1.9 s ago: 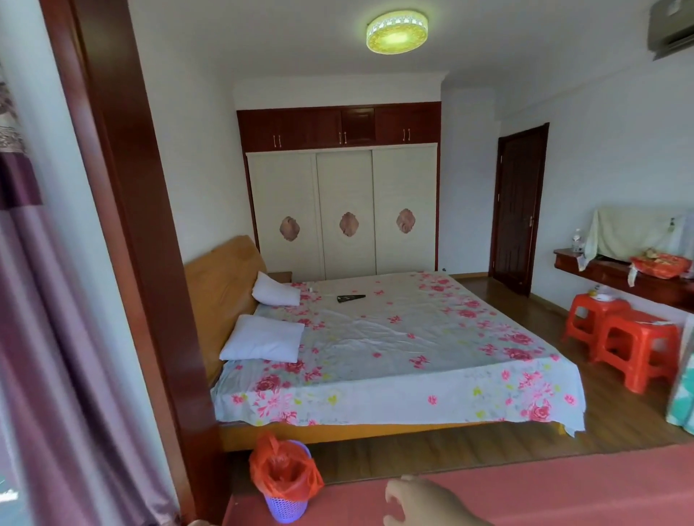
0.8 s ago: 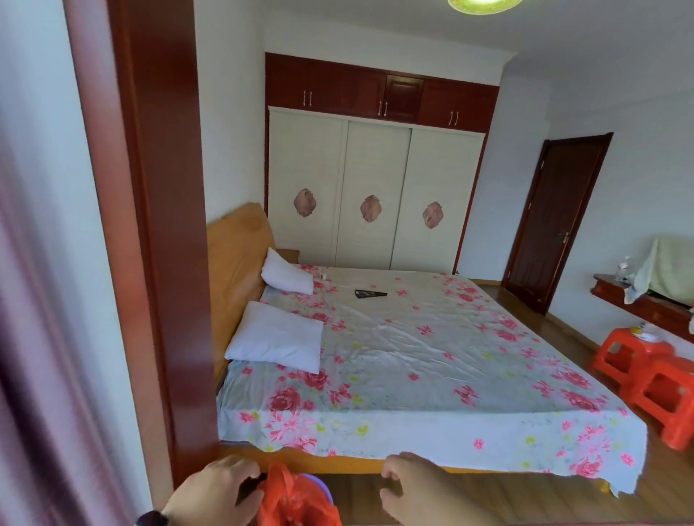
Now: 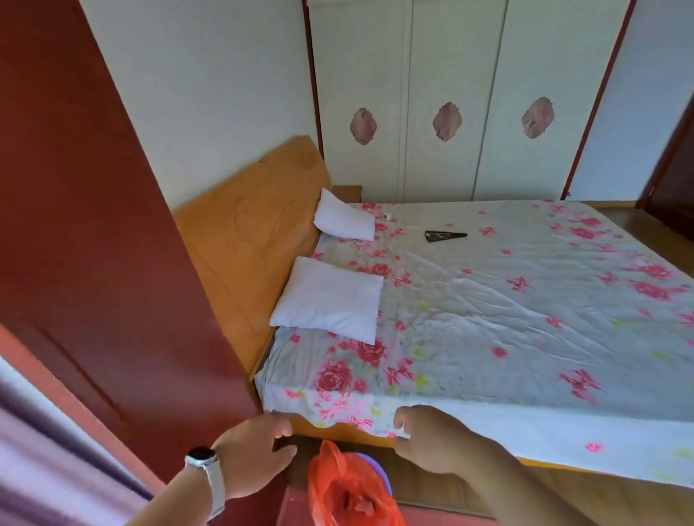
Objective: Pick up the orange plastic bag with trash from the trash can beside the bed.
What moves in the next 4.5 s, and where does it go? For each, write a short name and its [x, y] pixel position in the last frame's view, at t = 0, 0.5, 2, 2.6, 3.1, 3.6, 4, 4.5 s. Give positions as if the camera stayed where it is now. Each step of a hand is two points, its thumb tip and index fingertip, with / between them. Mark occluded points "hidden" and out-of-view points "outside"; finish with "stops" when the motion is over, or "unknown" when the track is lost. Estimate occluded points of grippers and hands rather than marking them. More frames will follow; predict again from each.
orange plastic trash bag: [349, 493] [349, 493] [348, 499] [351, 486] [352, 462] [340, 438] [330, 401] [315, 335]
left hand: [294, 441]/[293, 424] [301, 410]/[301, 407] [327, 490]/[319, 484] [325, 461]/[324, 464] [324, 440]/[322, 441] [327, 425]/[325, 430] [329, 372]/[327, 373] [336, 260]/[348, 277]
right hand: [392, 436]/[393, 423] [361, 423]/[366, 427] [386, 517]/[392, 513] [385, 515]/[384, 515] [382, 496]/[376, 491] [375, 446]/[368, 445] [363, 390]/[359, 394] [359, 277]/[351, 281]

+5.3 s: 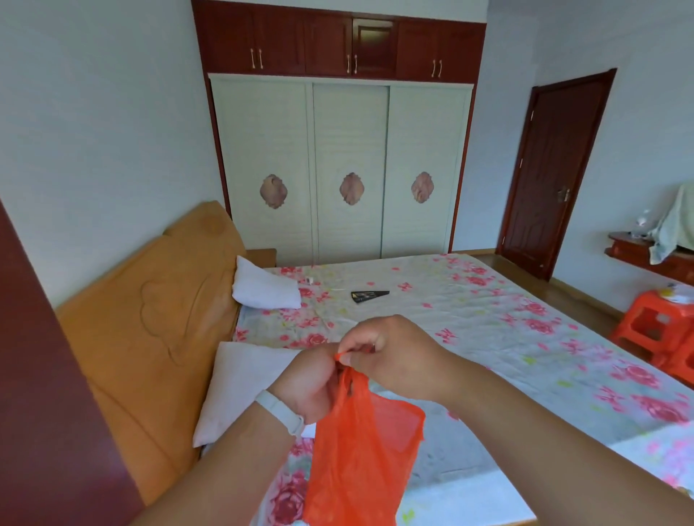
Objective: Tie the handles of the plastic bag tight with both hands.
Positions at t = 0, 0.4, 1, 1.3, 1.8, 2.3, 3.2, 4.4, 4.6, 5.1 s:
orange plastic trash bag: [360, 456] [359, 428] [368, 410] [375, 418] [324, 428] [329, 402] [356, 388] [357, 439] [360, 453] [353, 467]
left hand: [343, 359]/[362, 358] [356, 319]/[368, 326] [379, 301]/[395, 324] [376, 303]/[373, 332] [332, 284]/[329, 306] [325, 276]/[327, 290] [288, 272]/[295, 280] [233, 340]/[232, 346] [283, 312]/[287, 319] [365, 287]/[364, 301]
right hand: [341, 356]/[336, 358] [366, 333]/[361, 326] [373, 280]/[366, 279] [349, 308]/[344, 302] [340, 316]/[333, 323] [344, 280]/[334, 285] [379, 270]/[373, 282] [469, 319]/[473, 323] [435, 303]/[435, 304] [362, 304]/[357, 302]

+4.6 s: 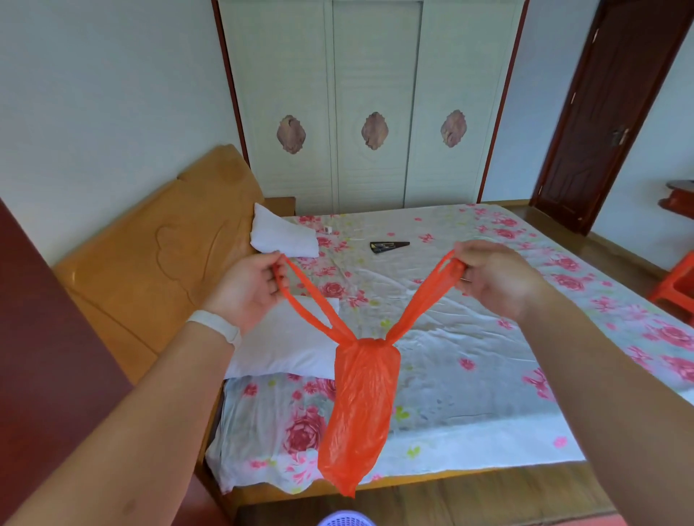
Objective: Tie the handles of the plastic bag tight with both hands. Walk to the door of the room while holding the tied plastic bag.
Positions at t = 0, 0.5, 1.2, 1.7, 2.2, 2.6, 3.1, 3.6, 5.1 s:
orange plastic trash bag: [360, 401] [349, 416] [325, 447] [382, 422] [682, 478] outside outside outside outside
left hand: [283, 257]/[286, 264] [369, 229]/[370, 246] [380, 246]/[375, 269] [477, 272]/[477, 281] outside outside outside outside outside
right hand: [452, 250]/[452, 252] [366, 249]/[359, 245] [381, 278]/[375, 275] [437, 349]/[424, 332] [667, 401]/[665, 370] outside outside outside outside

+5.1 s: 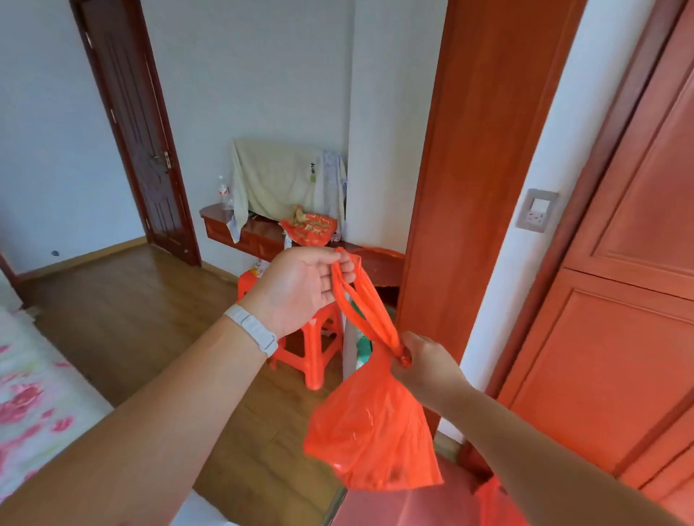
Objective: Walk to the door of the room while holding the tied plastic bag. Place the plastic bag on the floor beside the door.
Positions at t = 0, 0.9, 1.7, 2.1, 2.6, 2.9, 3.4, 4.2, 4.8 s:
orange plastic trash bag: [374, 425] [291, 277] [244, 226] [187, 220] [143, 201] [133, 195] [105, 176] [59, 167] [92, 158]
left hand: [340, 257]/[349, 257] [290, 172]/[297, 177] [227, 145]/[233, 149] [175, 145]/[182, 150] [130, 138]/[137, 144] [115, 133]/[122, 138] [88, 120]/[96, 126] [51, 116]/[64, 124] [86, 119]/[93, 125]
right hand: [397, 361]/[403, 364] [295, 257]/[294, 257] [240, 219]/[241, 216] [191, 214]/[190, 212] [150, 202]/[149, 199] [135, 194]/[134, 193] [108, 179]/[105, 176] [77, 171]/[77, 170] [101, 163]/[100, 161]

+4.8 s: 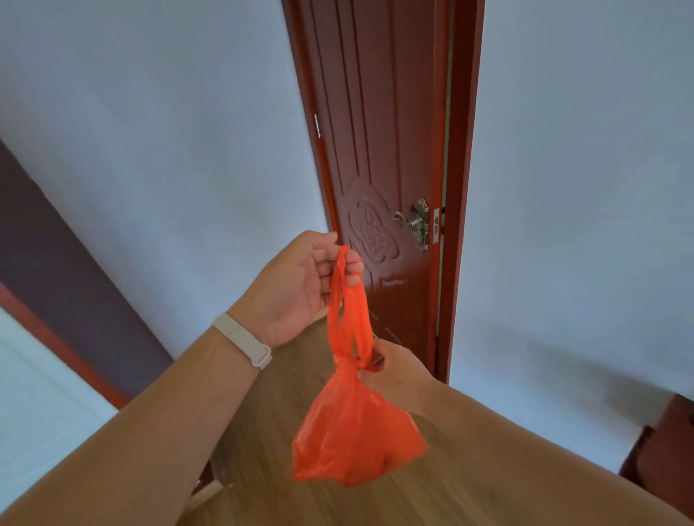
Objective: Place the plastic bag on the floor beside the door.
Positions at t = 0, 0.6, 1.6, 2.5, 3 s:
orange plastic trash bag: [352, 423] [385, 310] [403, 279] [457, 341] [462, 352]
left hand: [336, 238]/[362, 260] [385, 201]/[394, 203] [430, 229]/[432, 232] [461, 338]/[454, 337] [453, 347]/[454, 349]
right hand: [360, 375]/[354, 364] [401, 297]/[402, 293] [421, 296]/[421, 292] [466, 344]/[472, 347] [469, 355]/[477, 361]

